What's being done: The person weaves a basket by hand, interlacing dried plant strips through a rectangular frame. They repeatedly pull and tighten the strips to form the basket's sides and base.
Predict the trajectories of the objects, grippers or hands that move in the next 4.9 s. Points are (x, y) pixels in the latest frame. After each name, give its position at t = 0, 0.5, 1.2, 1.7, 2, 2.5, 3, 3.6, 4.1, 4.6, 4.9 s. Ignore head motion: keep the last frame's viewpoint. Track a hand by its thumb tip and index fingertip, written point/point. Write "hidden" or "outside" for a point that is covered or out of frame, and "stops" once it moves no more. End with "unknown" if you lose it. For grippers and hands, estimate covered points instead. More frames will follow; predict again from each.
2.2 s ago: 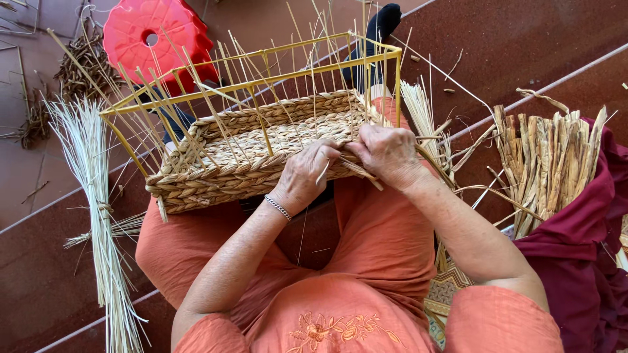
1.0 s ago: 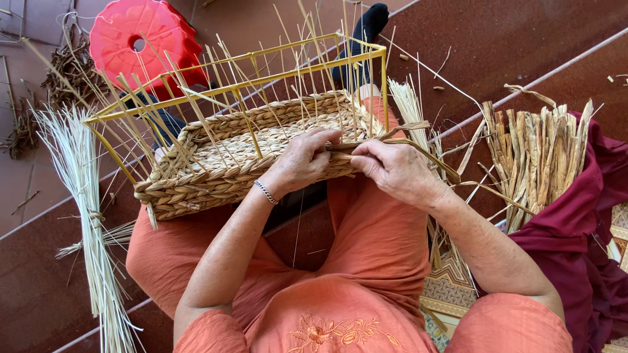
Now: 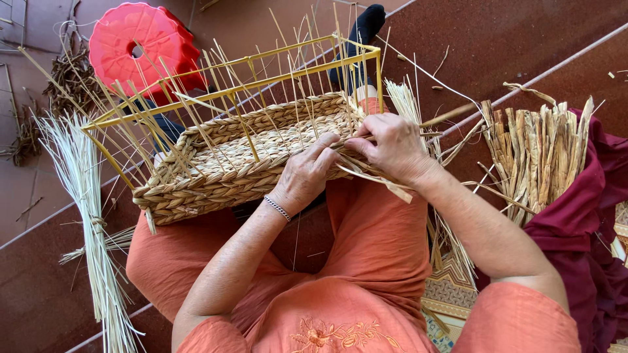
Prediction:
rectangular woven basket with yellow frame: (249, 148) (250, 148) (251, 145) (250, 143) (251, 140) (258, 134) (266, 131) (270, 134) (262, 130) (254, 136) (254, 136)
dried tan plant strip: hidden hidden hidden hidden hidden hidden hidden (555, 158) (480, 175) (468, 171) (475, 186)
left hand: (333, 158)/(334, 153) (340, 134)/(320, 96) (341, 148)/(354, 127) (362, 144)/(355, 134) (346, 150)/(349, 147) (347, 138)/(342, 134) (339, 132)/(336, 131) (342, 135)/(338, 133) (341, 150)/(346, 144) (345, 154)/(349, 149) (353, 126)/(345, 105)
right hand: (346, 143)/(361, 138) (368, 137)/(381, 132) (378, 138)/(380, 138) (379, 136)/(382, 133) (356, 138)/(374, 131) (367, 140)/(388, 142) (466, 189)/(472, 201) (565, 107)/(564, 114) (376, 138)/(385, 137) (359, 136)/(369, 134) (373, 141)/(377, 135)

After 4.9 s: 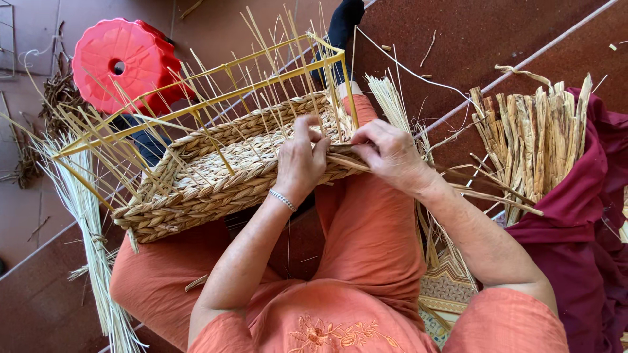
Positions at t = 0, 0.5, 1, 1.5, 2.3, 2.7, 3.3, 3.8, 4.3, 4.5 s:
rectangular woven basket with yellow frame: (227, 155) (225, 156) (225, 154) (226, 151) (242, 148) (242, 150) (240, 151) (233, 145) stops
dried tan plant strip: hidden hidden hidden hidden hidden (566, 143) (564, 144) (555, 26) (455, 171) (452, 171)
left hand: (329, 134)/(318, 114) (334, 135)/(339, 124) (355, 146)/(344, 142) (337, 149)/(331, 144) (330, 132)/(322, 126) (333, 133)/(323, 127) (332, 134)/(323, 129) (336, 141)/(333, 137) (334, 162)/(336, 157) (333, 163)/(336, 161)
right hand: (352, 148)/(355, 141) (370, 159)/(371, 152) (372, 136)/(377, 136) (346, 137)/(363, 131) (576, 112)/(595, 111) (572, 111)/(575, 108) (558, 114)/(569, 105) (542, 16)/(536, 15) (346, 149)/(352, 139) (347, 145)/(352, 135)

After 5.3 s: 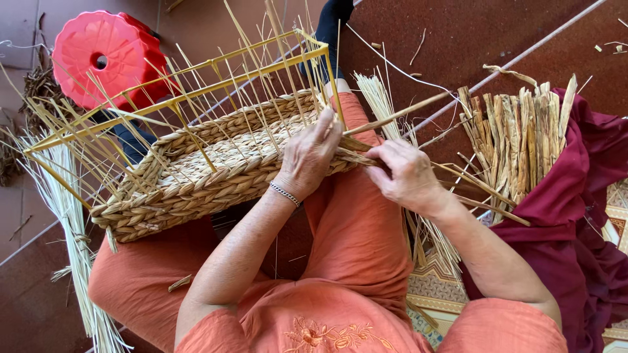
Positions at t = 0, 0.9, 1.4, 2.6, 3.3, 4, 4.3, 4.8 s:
rectangular woven basket with yellow frame: (208, 149) (208, 146) (210, 146) (211, 145) (217, 144) (176, 129) (226, 122) (235, 183)
left hand: (335, 128)/(337, 112) (330, 111)/(316, 104) (335, 129)/(342, 118) (354, 125)/(338, 128) (353, 111)/(335, 134) (266, 75)/(263, 93) (119, 140)/(132, 153) (156, 232)/(121, 209)
right hand: (370, 167)/(370, 155) (347, 106)/(342, 99) (334, 95)/(325, 91) (400, 125)/(410, 116) (364, 109)/(368, 104) (314, 92)/(304, 94) (227, 150)/(214, 143) (229, 232)/(223, 218)

